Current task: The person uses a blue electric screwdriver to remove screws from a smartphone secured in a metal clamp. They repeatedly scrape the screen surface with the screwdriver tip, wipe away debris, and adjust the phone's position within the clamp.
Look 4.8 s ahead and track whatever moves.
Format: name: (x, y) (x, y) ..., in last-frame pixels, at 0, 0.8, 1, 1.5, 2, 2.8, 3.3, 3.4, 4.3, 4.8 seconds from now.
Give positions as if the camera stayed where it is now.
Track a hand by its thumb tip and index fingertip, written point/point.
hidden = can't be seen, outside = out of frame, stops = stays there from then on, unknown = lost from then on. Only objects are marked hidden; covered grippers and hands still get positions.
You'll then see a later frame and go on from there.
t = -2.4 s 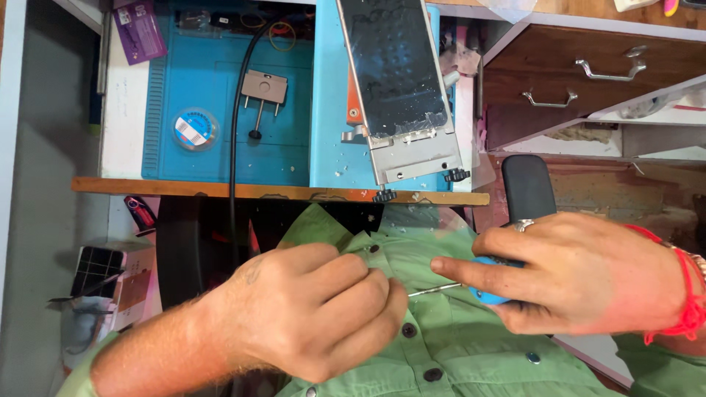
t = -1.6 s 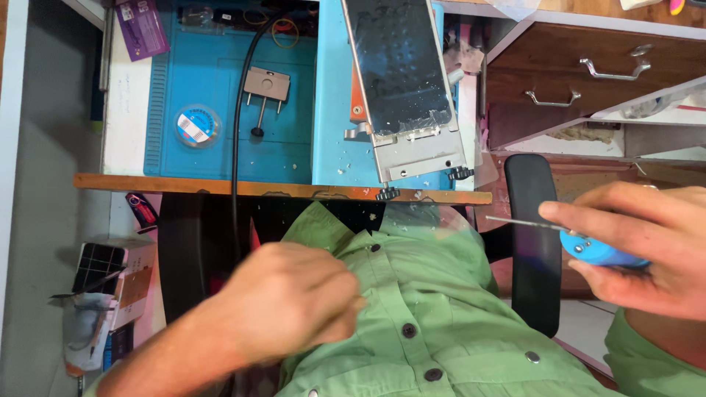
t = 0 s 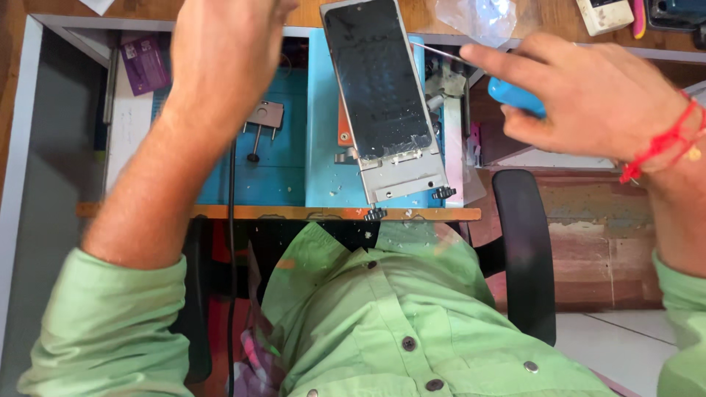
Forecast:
blue electric screwdriver: (510, 93) (497, 53) (495, 61) (518, 70) (530, 128) (522, 143) (523, 144) (523, 148) (528, 153) (528, 151)
right hand: (512, 110)/(472, 52) (503, 63)/(453, 15) (503, 70)/(457, 22) (515, 87)/(489, 22) (517, 147)/(493, 86) (528, 177)/(476, 128) (528, 176)/(476, 128) (528, 178)/(477, 133) (532, 184)/(477, 137) (530, 182)/(482, 135)

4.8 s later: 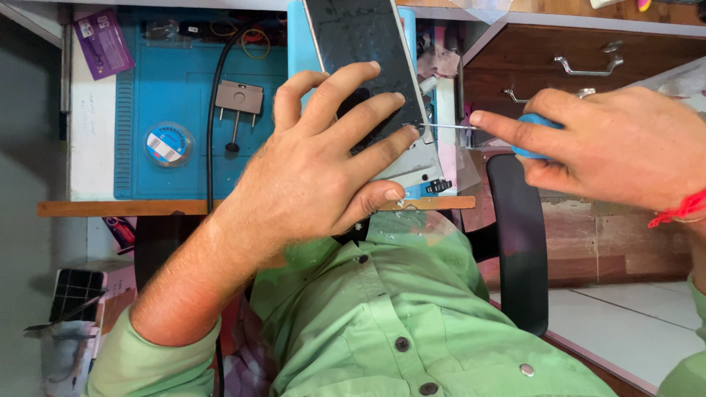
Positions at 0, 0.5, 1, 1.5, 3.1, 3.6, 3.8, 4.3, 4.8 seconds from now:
left hand: (407, 197)/(406, 133) (408, 201)/(405, 132) (411, 216)/(399, 142) (410, 221)/(398, 144) unknown
right hand: (531, 167)/(483, 119) (532, 165)/(484, 122) (532, 163)/(484, 118) (528, 165)/(477, 116) (524, 172)/(468, 124) (523, 171)/(469, 126) (524, 166)/(471, 119) stops

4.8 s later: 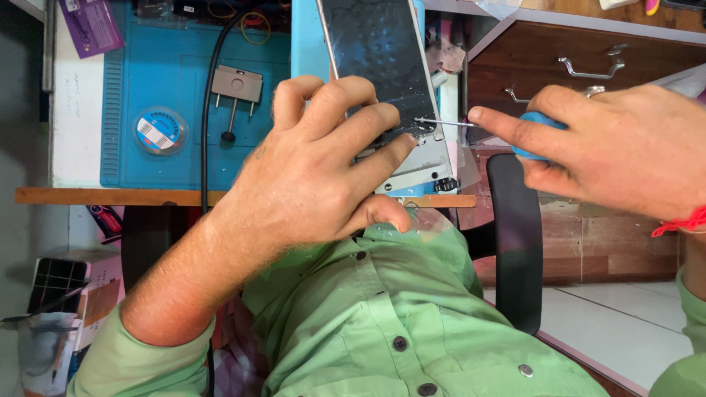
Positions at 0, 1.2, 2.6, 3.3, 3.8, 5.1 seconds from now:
left hand: (415, 231)/(403, 139) (414, 235)/(400, 140) (414, 236)/(399, 140) (415, 233)/(398, 140) (410, 236)/(387, 142) (409, 238)/(385, 144)

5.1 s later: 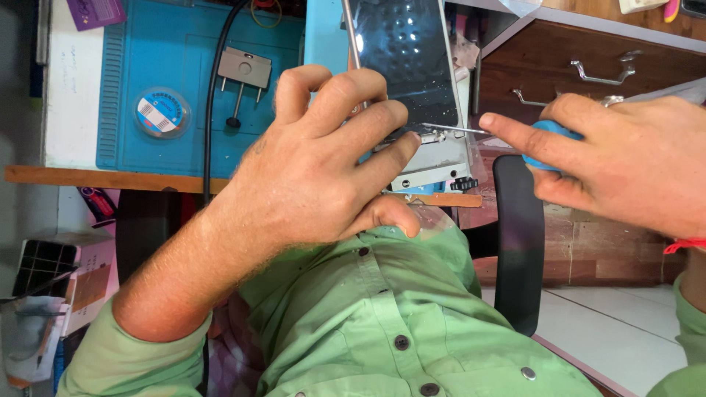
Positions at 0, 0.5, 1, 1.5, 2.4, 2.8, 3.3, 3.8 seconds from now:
left hand: (426, 236)/(407, 137) (424, 236)/(404, 138) (425, 236)/(400, 138) (423, 238)/(399, 139) (420, 239)/(395, 141) (414, 237)/(386, 146) (370, 162)/(386, 132) (384, 169)/(391, 145)

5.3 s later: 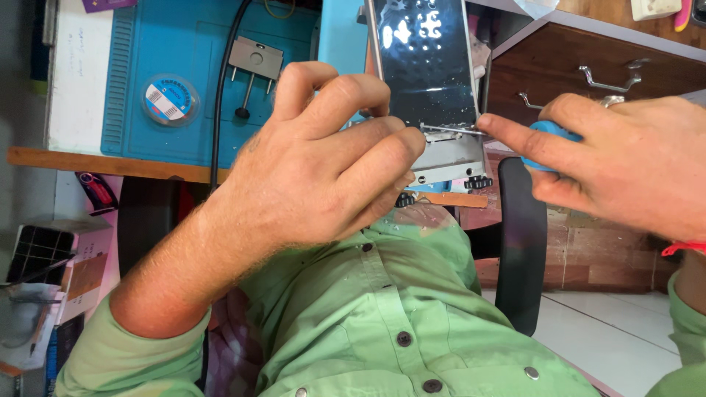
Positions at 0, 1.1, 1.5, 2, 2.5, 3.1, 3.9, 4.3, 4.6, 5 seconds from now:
blue electric screwdriver: (542, 144) (534, 144) (534, 143) (532, 144) (530, 145) (531, 147) (595, 157) (604, 165) (597, 160) (595, 165)
left hand: (401, 168)/(411, 141) (398, 170)/(407, 134) (403, 175)/(409, 134) (401, 175)/(409, 139) (396, 176)/(409, 139) (385, 151)/(365, 136) (360, 183)/(339, 164) (420, 213)/(445, 100) (352, 145)/(327, 138) (399, 224)/(419, 128)
right hand: (543, 171)/(491, 122) (534, 182)/(484, 127) (535, 182)/(485, 127) (533, 179)/(483, 128) (529, 181)/(476, 128) (535, 180)/(483, 125) (572, 162)/(570, 98) (581, 167)/(582, 102) (574, 166)/(578, 103) (572, 169)/(575, 109)

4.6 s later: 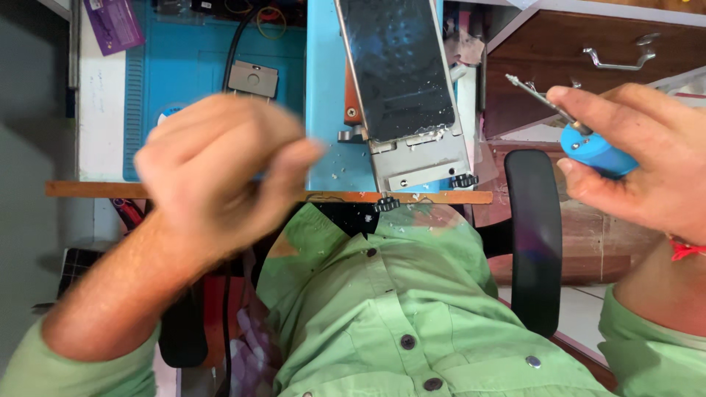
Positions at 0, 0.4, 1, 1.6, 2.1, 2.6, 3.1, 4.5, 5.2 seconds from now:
blue electric screwdriver: (590, 148) (590, 153) (594, 151) (568, 173) (512, 276) (597, 214) (590, 209) (518, 132) (513, 124)
left hand: (322, 156)/(302, 151) (382, 227)/(394, 132) (418, 158)/(438, 48) (370, 155)/(366, 133) (375, 291)/(398, 273) (372, 286)/(354, 273) (436, 201)/(474, 102) (345, 164)/(342, 125) (380, 183)/(369, 111)
right hand: (569, 156)/(562, 92) (569, 158)/(562, 97) (568, 159)/(566, 95) (545, 186)/(530, 124) (524, 303)/(470, 268) (580, 224)/(574, 165) (566, 217)/(565, 159) (520, 156)/(465, 110) (518, 156)/(455, 117)

